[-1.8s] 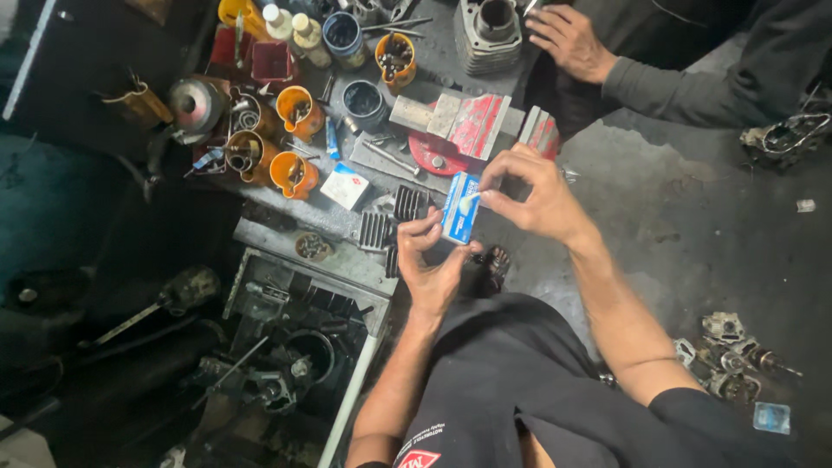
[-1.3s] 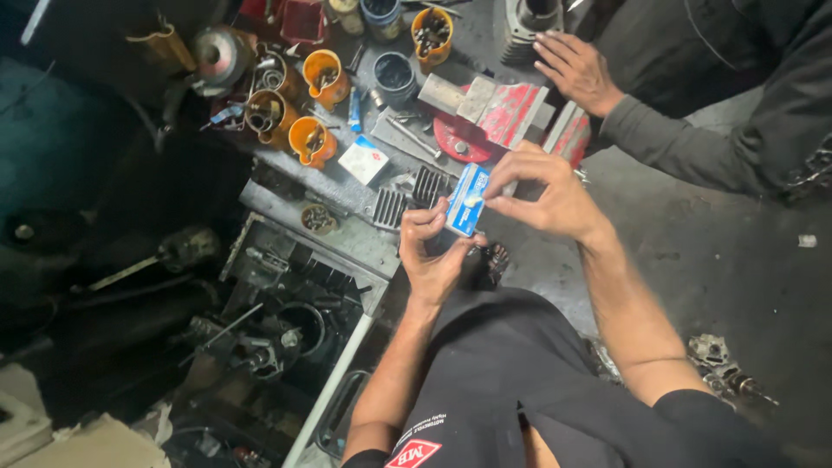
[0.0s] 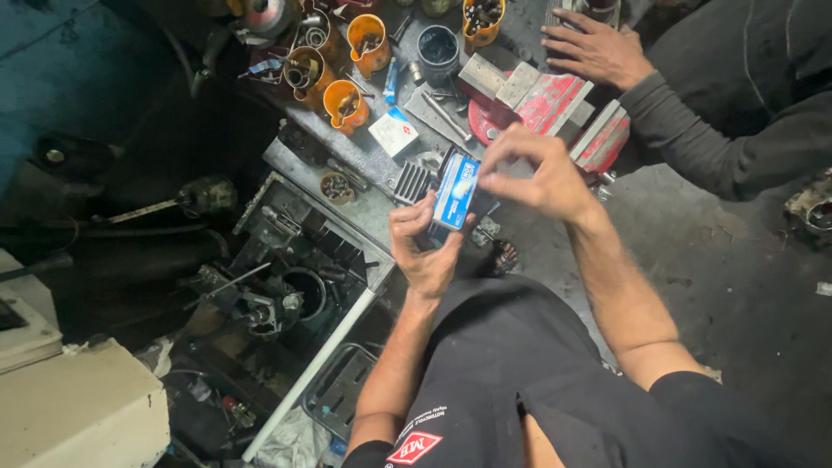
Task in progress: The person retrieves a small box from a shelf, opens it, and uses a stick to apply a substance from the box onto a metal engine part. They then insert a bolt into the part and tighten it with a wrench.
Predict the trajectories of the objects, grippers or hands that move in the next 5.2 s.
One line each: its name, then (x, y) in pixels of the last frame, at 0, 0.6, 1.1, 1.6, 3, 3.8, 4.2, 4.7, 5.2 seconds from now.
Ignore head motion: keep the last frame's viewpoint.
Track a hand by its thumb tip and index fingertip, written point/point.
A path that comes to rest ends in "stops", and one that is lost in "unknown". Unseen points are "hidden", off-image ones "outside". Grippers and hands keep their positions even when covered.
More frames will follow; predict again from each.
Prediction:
blue and white rectangular adhesive box: (456, 191) (455, 187) (457, 184) (476, 198) (608, 180) (605, 179) (605, 174) (599, 172) (604, 165)
small thin applicator stick: (471, 182) (472, 176) (470, 174) (486, 204) (636, 179) (633, 176) (626, 180) (627, 170) (622, 175)
left hand: (468, 220)/(427, 213) (462, 217)/(426, 210) (462, 215)/(425, 198) (473, 228)/(439, 203) (591, 210)/(576, 173) (592, 209)/(563, 179) (588, 205)/(562, 182) (583, 202)/(557, 179) (591, 199)/(565, 176)
right hand: (484, 185)/(484, 175) (485, 179)/(484, 169) (482, 186)/(484, 173) (495, 218)/(501, 205) (638, 184)/(659, 177) (645, 181)/(659, 180) (639, 180)/(654, 175) (634, 176)/(653, 173) (628, 178)/(652, 180)

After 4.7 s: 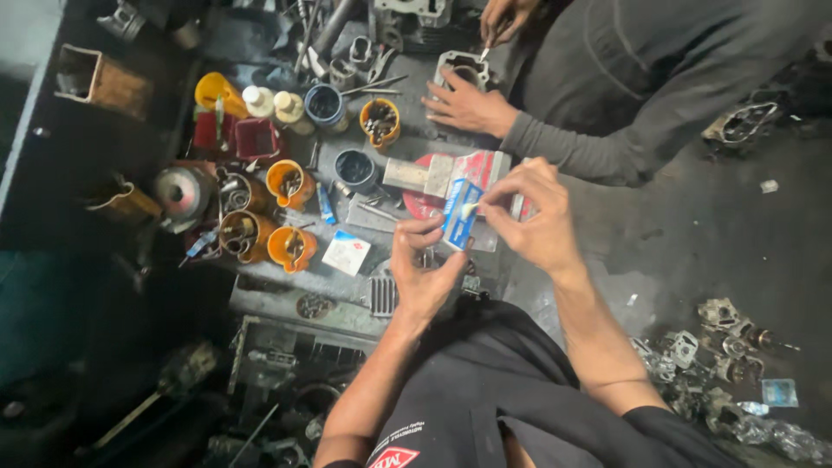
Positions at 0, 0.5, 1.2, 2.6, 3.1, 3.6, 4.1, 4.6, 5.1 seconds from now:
right hand: (482, 208)/(491, 201) (478, 212)/(493, 206) (482, 205)/(503, 202) (475, 211)/(497, 204) (482, 193)/(512, 197) (478, 200)/(504, 199) stops

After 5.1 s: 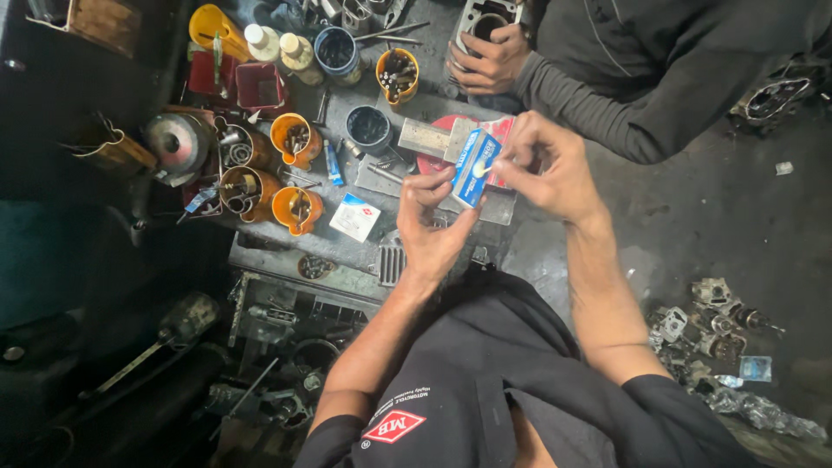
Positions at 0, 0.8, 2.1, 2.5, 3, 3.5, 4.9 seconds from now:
blue and white rectangular adhesive box: (476, 168) (477, 171) (483, 176) (493, 180) (492, 181) (470, 166) (459, 155)
small thin applicator stick: (487, 169) (492, 171) (506, 166) (520, 170) (518, 172) (536, 178) (486, 245)
finned metal cylinder head: (402, 261) (402, 261) (402, 261) (402, 261) (402, 261) (402, 261) (420, 256)
left hand: (479, 201)/(443, 194) (482, 203)/(445, 196) (486, 208)/(449, 194) (492, 210)/(456, 199) (493, 211)/(457, 195) (466, 193)/(437, 169) (452, 290)/(399, 228)
right hand: (495, 165)/(526, 161) (501, 169)/(529, 165) (521, 158)/(540, 144) (535, 155)/(551, 145) (529, 171)/(549, 148) (545, 177)/(570, 156) (490, 249)/(488, 243)

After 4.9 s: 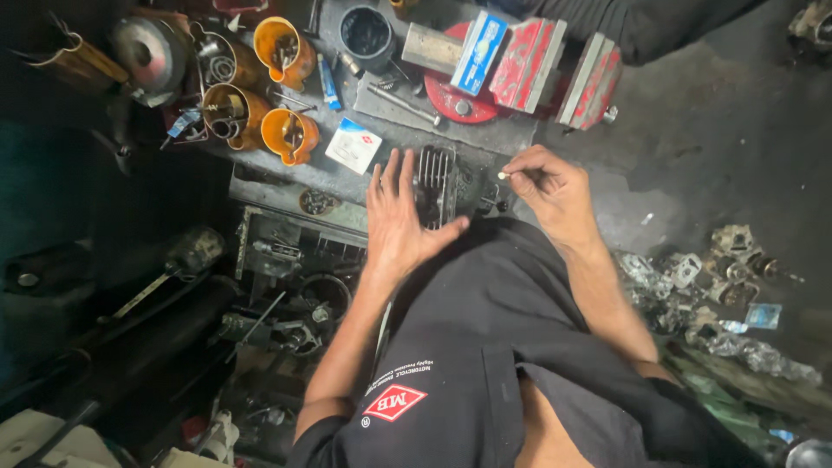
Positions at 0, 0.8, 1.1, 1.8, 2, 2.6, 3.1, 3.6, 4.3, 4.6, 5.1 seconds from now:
small thin applicator stick: (507, 174) (512, 186) (494, 190) (471, 183) (476, 173) (458, 184) stops
finned metal cylinder head: (433, 189) (449, 200) (453, 197) (452, 180) (457, 180) (452, 180) (454, 178) (464, 173) stops
left hand: (465, 224)/(407, 155) (450, 208)/(435, 156) (436, 181)/(436, 133) (433, 135)/(427, 117) (431, 135)/(424, 121) (411, 175)/(410, 156) (406, 176)/(413, 172) stops
right hand: (512, 180)/(509, 172) (523, 189)/(519, 185) (509, 198)/(509, 187) (484, 185)/(484, 178) (488, 179)/(489, 172) (466, 189)/(469, 180) (459, 190)/(462, 178) (462, 186)/(464, 178) (468, 189)/(471, 182) (467, 189)/(472, 181) (462, 187)/(467, 181)

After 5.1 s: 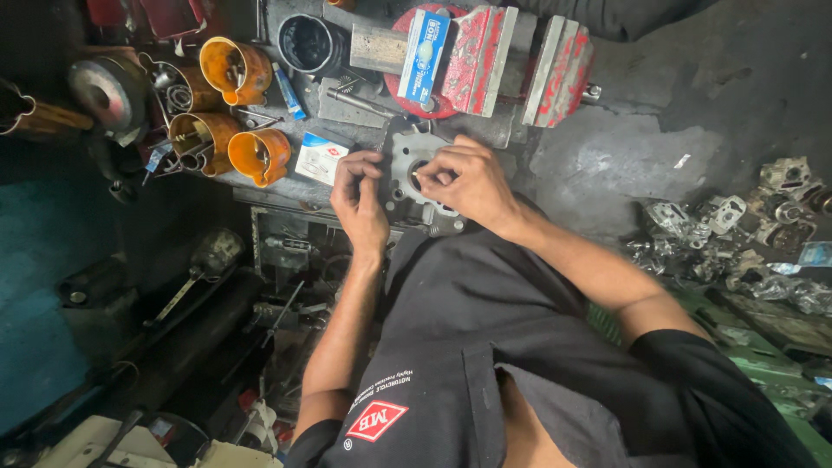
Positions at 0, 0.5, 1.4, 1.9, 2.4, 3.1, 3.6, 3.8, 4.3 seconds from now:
blue and white rectangular adhesive box: (424, 57) (424, 57) (424, 57) (424, 57) (424, 57) (455, 108) (463, 111) (463, 111) (445, 66)
small thin applicator stick: (416, 174) (419, 169) (420, 167) (420, 170) (506, 151) (479, 102) (479, 108) (478, 111) (508, 108)
finned metal cylinder head: (419, 175) (417, 173) (414, 177) (412, 177) (420, 210) stops
left hand: (370, 174)/(375, 174) (373, 167)/(365, 163) (374, 165)/(364, 161) (377, 161)/(357, 147) (448, 103)/(388, 62) (449, 169)/(409, 136) (451, 167)/(418, 142) (450, 166)/(414, 142) (432, 119)/(400, 80)
right hand: (423, 183)/(428, 176) (428, 179)/(434, 174) (432, 177)/(438, 169) (427, 176)/(432, 170) (517, 151)/(521, 143) (490, 108)/(502, 101) (489, 117)/(495, 109) (490, 125)/(494, 112) (523, 108)/(522, 105)

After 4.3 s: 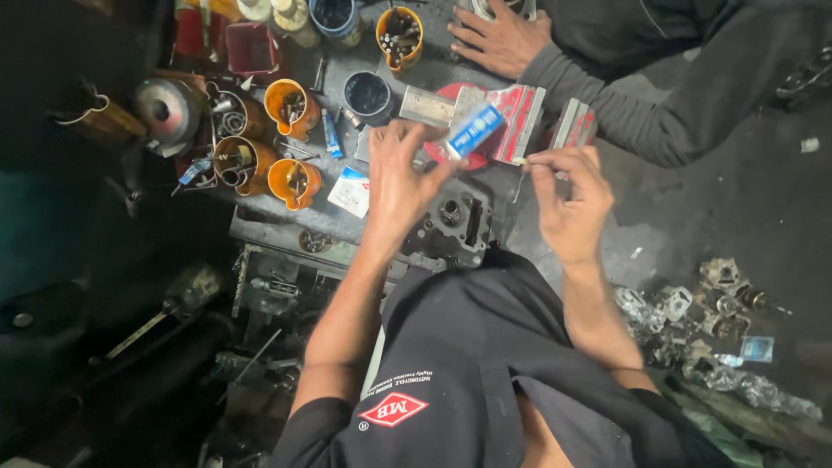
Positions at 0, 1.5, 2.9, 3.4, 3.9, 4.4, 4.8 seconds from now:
blue and white rectangular adhesive box: (473, 131) (465, 107) stops
small thin applicator stick: (523, 161) (444, 205) stops
finned metal cylinder head: (450, 221) (433, 204) (434, 208) stops
left hand: (461, 167)/(440, 135) (415, 194)/(413, 182) (415, 208)/(413, 197) (417, 208)/(414, 199) (413, 209)/(409, 204) (415, 210)/(404, 196) (414, 212)/(395, 191)
right hand: (534, 163)/(534, 160) (453, 211)/(454, 202) (449, 214)/(453, 208) stops

